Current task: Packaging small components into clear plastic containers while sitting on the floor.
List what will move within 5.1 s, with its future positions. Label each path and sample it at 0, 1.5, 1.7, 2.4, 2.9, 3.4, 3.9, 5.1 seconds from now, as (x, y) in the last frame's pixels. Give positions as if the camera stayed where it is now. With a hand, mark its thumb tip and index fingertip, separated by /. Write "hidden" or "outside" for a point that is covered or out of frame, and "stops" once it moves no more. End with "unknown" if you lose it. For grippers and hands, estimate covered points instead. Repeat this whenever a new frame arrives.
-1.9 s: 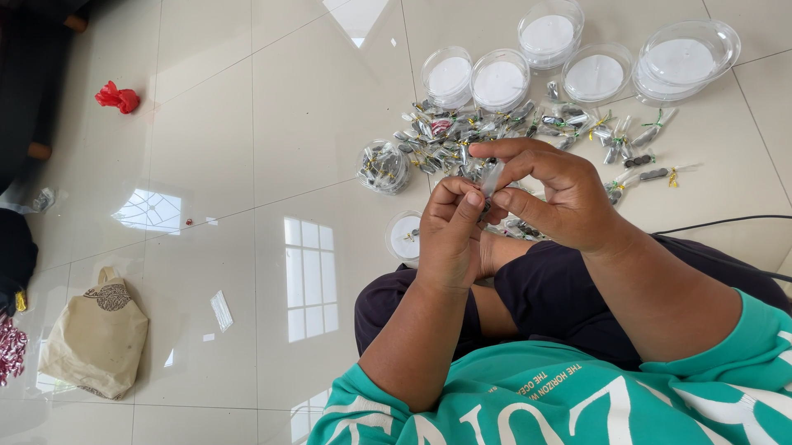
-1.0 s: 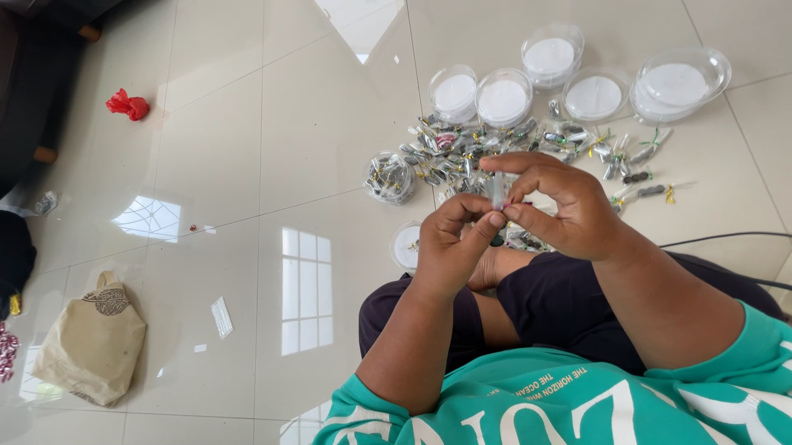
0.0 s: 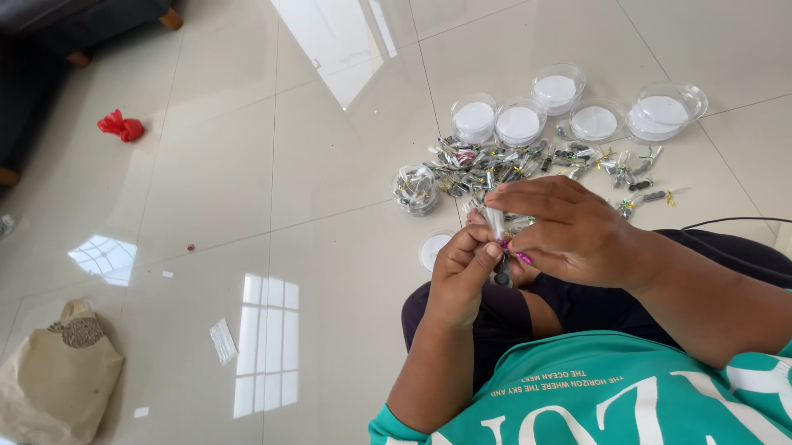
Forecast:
small clear packet of dark pieces with pink twist tie: (500, 245) (593, 262) (592, 259) (569, 251) (570, 253) (561, 249) (561, 254) (572, 241)
left hand: (501, 242)/(505, 241) (587, 259)/(582, 252) (587, 265)/(580, 251) (562, 255)/(561, 247) (566, 250)/(568, 247) (551, 250)/(558, 253) (562, 245)/(565, 251) (576, 255)/(568, 243)
right hand: (509, 245)/(516, 248) (607, 258)/(601, 251) (605, 264)/(607, 255) (589, 254)/(591, 244) (584, 247)/(583, 245) (572, 256)/(568, 242) (573, 256)/(567, 248) (588, 249)/(589, 249)

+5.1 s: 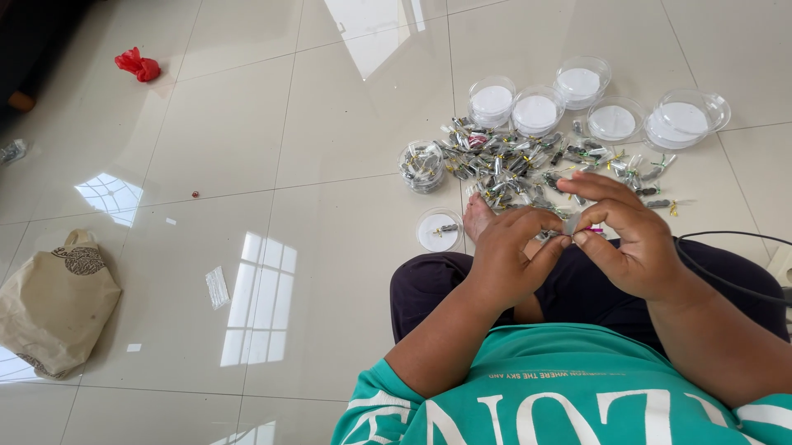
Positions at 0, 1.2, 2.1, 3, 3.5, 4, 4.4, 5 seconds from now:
small clear packet of dark pieces with pink twist tie: (563, 230) (514, 240) (510, 232) stops
left hand: (564, 243)/(559, 231) (510, 234)/(511, 241) (513, 240)/(511, 235) (512, 243)/(508, 245) stops
right hand: (577, 239)/(578, 239) (525, 239)/(523, 240) (521, 234)/(517, 237) (518, 235)/(518, 242) (513, 233)/(511, 237) (515, 230)/(517, 231) stops

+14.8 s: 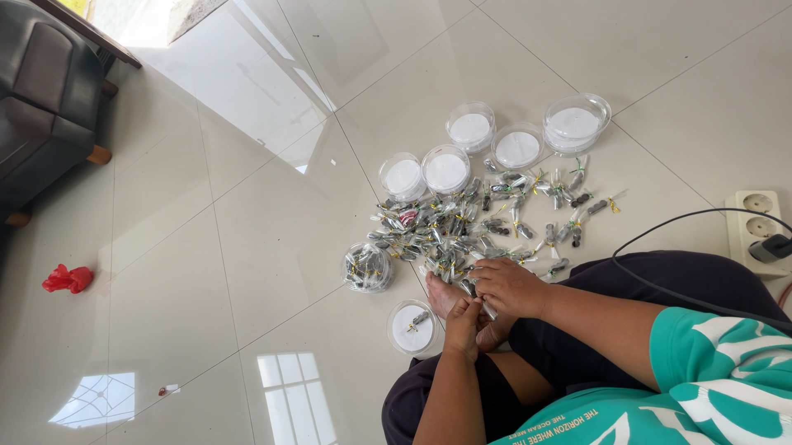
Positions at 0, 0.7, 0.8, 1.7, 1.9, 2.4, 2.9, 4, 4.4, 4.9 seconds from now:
left hand: (478, 299)/(477, 304) (479, 298)/(478, 302) (478, 298)/(477, 302) (484, 298)/(476, 292) (476, 296)/(475, 302) (480, 297)/(478, 291) (463, 291)/(470, 306) (480, 297)/(478, 294) (476, 296)/(472, 292) (455, 293)/(482, 305)

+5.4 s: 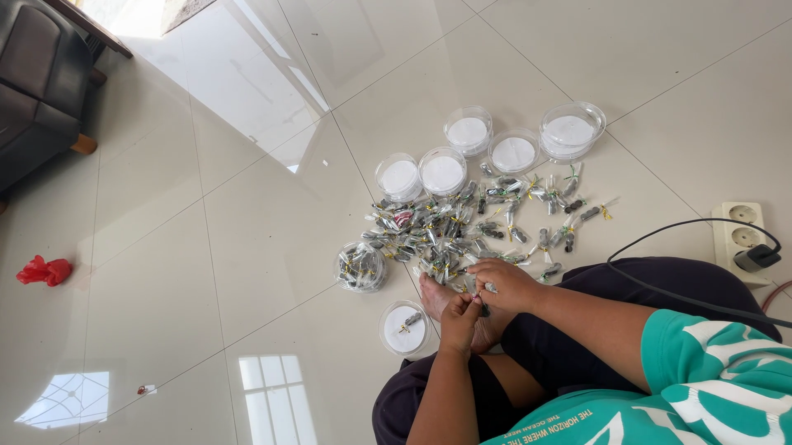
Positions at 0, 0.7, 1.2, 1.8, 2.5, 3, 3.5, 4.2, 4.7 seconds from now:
small clear packet of dark pieces with pink twist tie: (483, 302) (478, 292) (477, 293) (474, 292) (474, 296) (405, 283) (402, 315) (389, 321) (389, 321)
left hand: (479, 300)/(478, 301) (480, 300)/(478, 299) (474, 298)/(474, 298) (474, 297)/(470, 298) (472, 295)/(468, 296) (402, 278)/(398, 277) (399, 316)/(395, 313) (447, 292)/(445, 281) (487, 307)/(485, 300)
right hand: (482, 294)/(487, 293) (482, 291)/(484, 294) (482, 292)/(481, 293) (479, 294)/(478, 294) (475, 296)/(475, 295) (479, 285)/(474, 278) (479, 286)/(474, 279) (493, 276)/(492, 271) (498, 265)/(493, 257)

